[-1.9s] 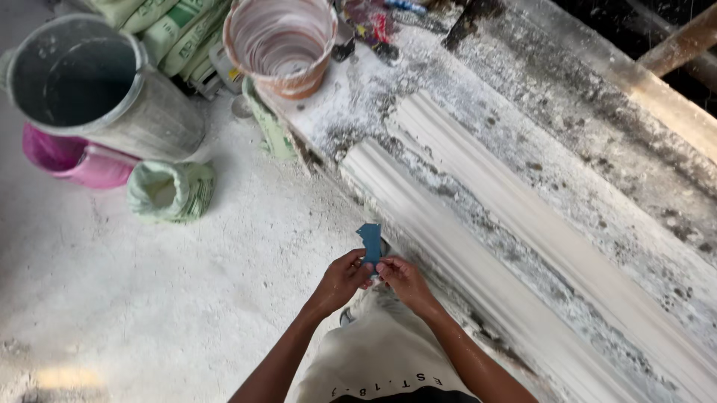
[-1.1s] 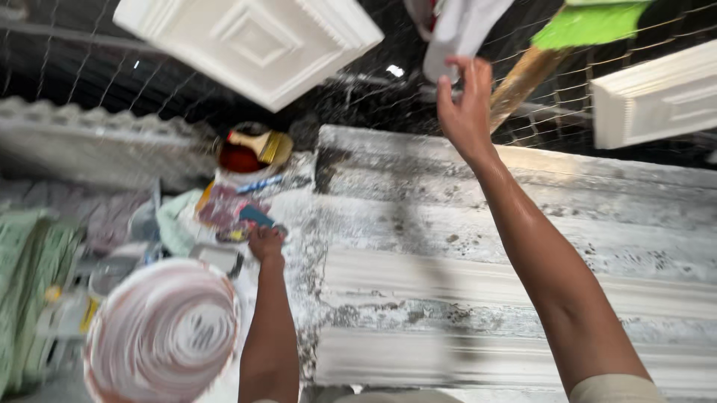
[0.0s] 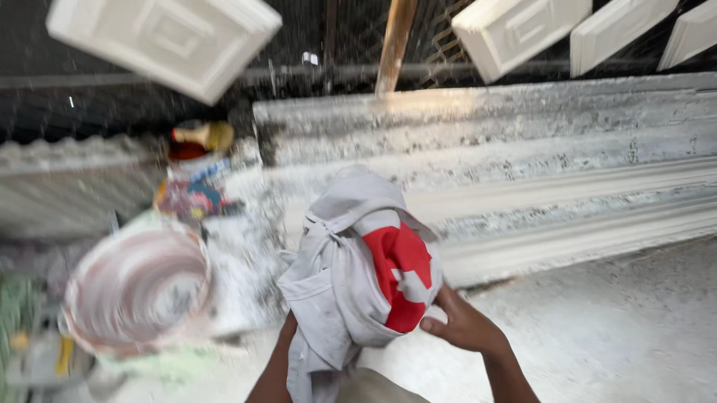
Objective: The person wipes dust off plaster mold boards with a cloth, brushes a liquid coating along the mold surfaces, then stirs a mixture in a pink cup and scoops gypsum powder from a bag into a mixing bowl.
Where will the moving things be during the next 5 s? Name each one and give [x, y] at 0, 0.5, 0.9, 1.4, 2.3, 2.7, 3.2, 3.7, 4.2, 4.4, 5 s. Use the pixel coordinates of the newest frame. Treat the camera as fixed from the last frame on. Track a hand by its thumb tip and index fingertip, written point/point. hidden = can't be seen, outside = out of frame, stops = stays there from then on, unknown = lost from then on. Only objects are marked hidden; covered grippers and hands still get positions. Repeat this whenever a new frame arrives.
light grey cloth with red patch: [356, 274] outside outside outside outside outside outside outside outside outside outside
left hand: [320, 275]/[341, 268] outside outside outside outside outside outside outside outside outside outside
right hand: [407, 330]/[411, 280] [446, 363]/[435, 335] [426, 376]/[421, 367] [385, 301]/[371, 294] outside outside outside outside outside outside outside

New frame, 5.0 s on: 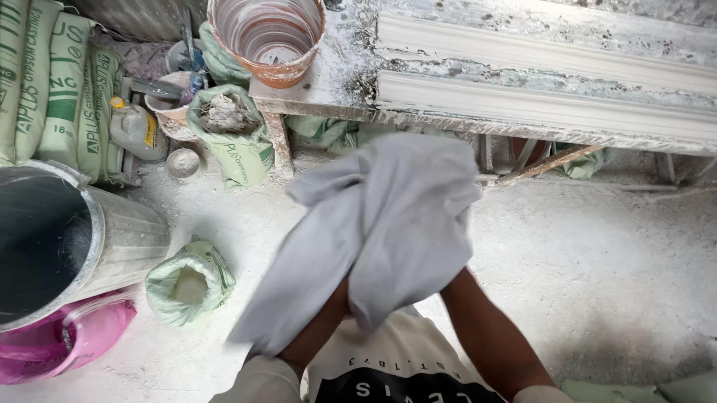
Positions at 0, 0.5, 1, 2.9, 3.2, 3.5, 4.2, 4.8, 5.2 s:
light grey cloth with red patch: [375, 229] [484, 173] [398, 169] outside stops
long mold board with brown face: outside outside outside outside outside outside [491, 38] [487, 38] [501, 35]
left hand: [416, 230]/[431, 218] [412, 244]/[421, 228] [466, 181]/[476, 137] outside outside outside [419, 26]/[422, 24] [399, 45]/[402, 37] [419, 41]/[422, 35]
right hand: [416, 206]/[407, 166] [531, 132]/[527, 98] [475, 114]/[468, 105] [498, 54]/[491, 56] [502, 65]/[494, 68] [509, 58]/[502, 60] [547, 41]/[544, 53] [521, 45]/[513, 56] [532, 44]/[525, 53]

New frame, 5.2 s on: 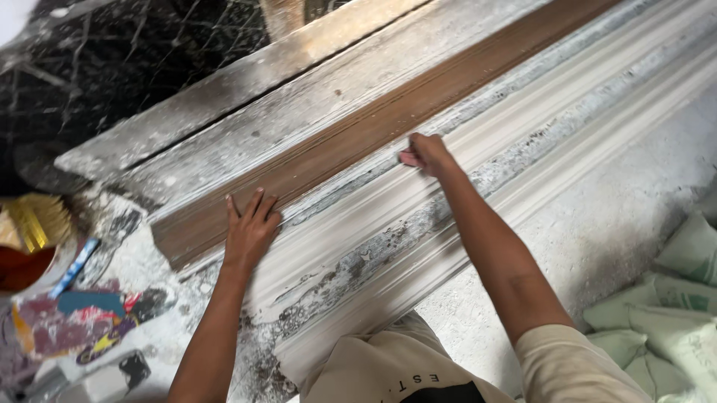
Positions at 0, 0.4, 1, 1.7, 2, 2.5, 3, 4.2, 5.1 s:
long mold board with brown face: [364, 134] [385, 118] [358, 134] [345, 141] [345, 141] [345, 141] [345, 141] [345, 141] [387, 120]
long white plaster cornice: [465, 148] [465, 148] [465, 148] [465, 148] [465, 148] [402, 180] [413, 181] [421, 185] [421, 185]
left hand: [277, 224]/[275, 220] [276, 225]/[275, 216] [176, 222]/[174, 238] [171, 266]/[173, 276] [243, 310]/[237, 300] [246, 303]/[235, 289] [236, 302]/[239, 306] [188, 305]/[192, 302] [162, 227]/[141, 232]
right hand: [405, 133]/[404, 144] [403, 126]/[402, 128] [354, 150]/[347, 125] [361, 160]/[356, 141] [382, 193]/[376, 183] [378, 194]/[371, 186] [389, 188]/[382, 183] [361, 173]/[353, 161] [338, 156]/[333, 130]

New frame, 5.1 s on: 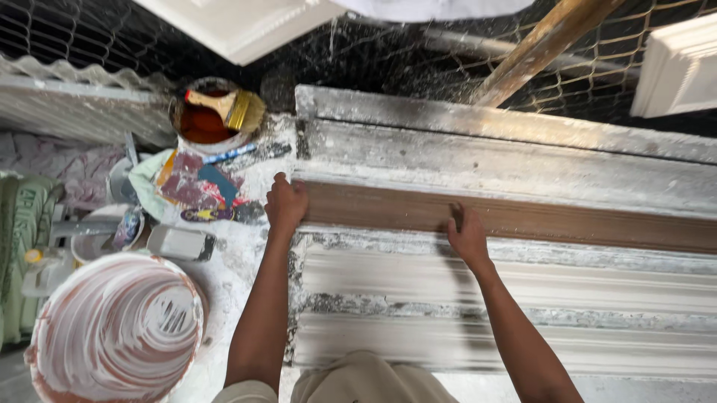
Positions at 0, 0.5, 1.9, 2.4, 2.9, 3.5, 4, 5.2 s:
light grey cloth with red patch: [437, 9] outside outside [409, 27] stops
paintbrush with yellow ferrule: [227, 107] [227, 107] [227, 107] [227, 107] [227, 107] [238, 110] [190, 96] [173, 105]
left hand: [301, 179]/[282, 173] outside [472, 27]/outside [449, 246]/[451, 241] [363, 222]/[349, 198] [229, 93]/[231, 103] [214, 102]/[210, 102] [170, 101]/[173, 95]
right hand: [449, 218]/[459, 198] outside [530, 22]/[494, 0] [458, 211]/[440, 193] [454, 271]/[450, 239] [363, 271]/[362, 257] [365, 272]/[362, 259] [371, 272]/[370, 261]

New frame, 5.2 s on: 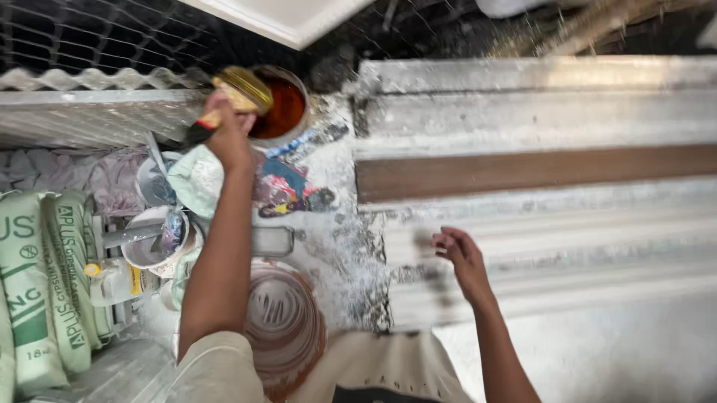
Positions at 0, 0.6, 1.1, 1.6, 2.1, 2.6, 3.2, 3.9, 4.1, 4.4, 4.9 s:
paintbrush with yellow ferrule: [232, 101] [452, 165] [699, 172] outside outside outside outside outside outside outside outside
left hand: [226, 96]/[223, 89] [457, 173]/[469, 167] [658, 186]/[681, 173] outside outside outside outside outside outside outside outside
right hand: [450, 240]/[444, 230] [517, 268]/[509, 257] [632, 284]/[622, 271] outside outside outside outside outside outside outside outside

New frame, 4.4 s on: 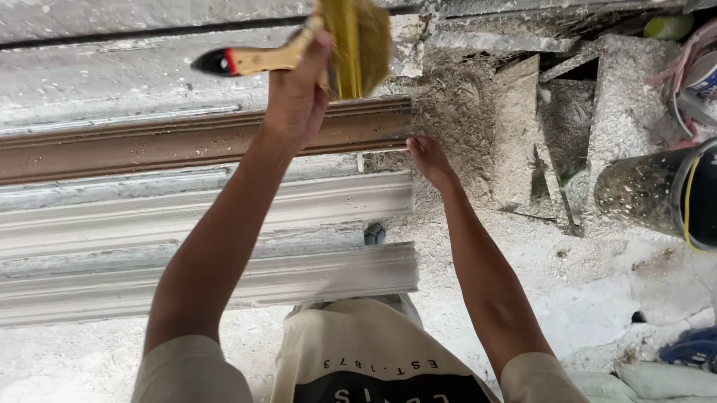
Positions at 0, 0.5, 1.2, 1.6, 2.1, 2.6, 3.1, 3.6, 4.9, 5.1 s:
paintbrush with yellow ferrule: [308, 54] [408, 135] [307, 141] [176, 152] [53, 158] outside outside outside outside outside
left hand: [335, 43]/[345, 34] [412, 153]/[411, 140] [301, 157]/[298, 140] [168, 165]/[172, 152] [44, 173]/[53, 156] outside outside outside outside outside
right hand: [402, 131]/[399, 140] [473, 201]/[467, 193] [452, 240]/[450, 226] [283, 247]/[284, 233] [108, 284]/[112, 269] outside outside outside outside outside

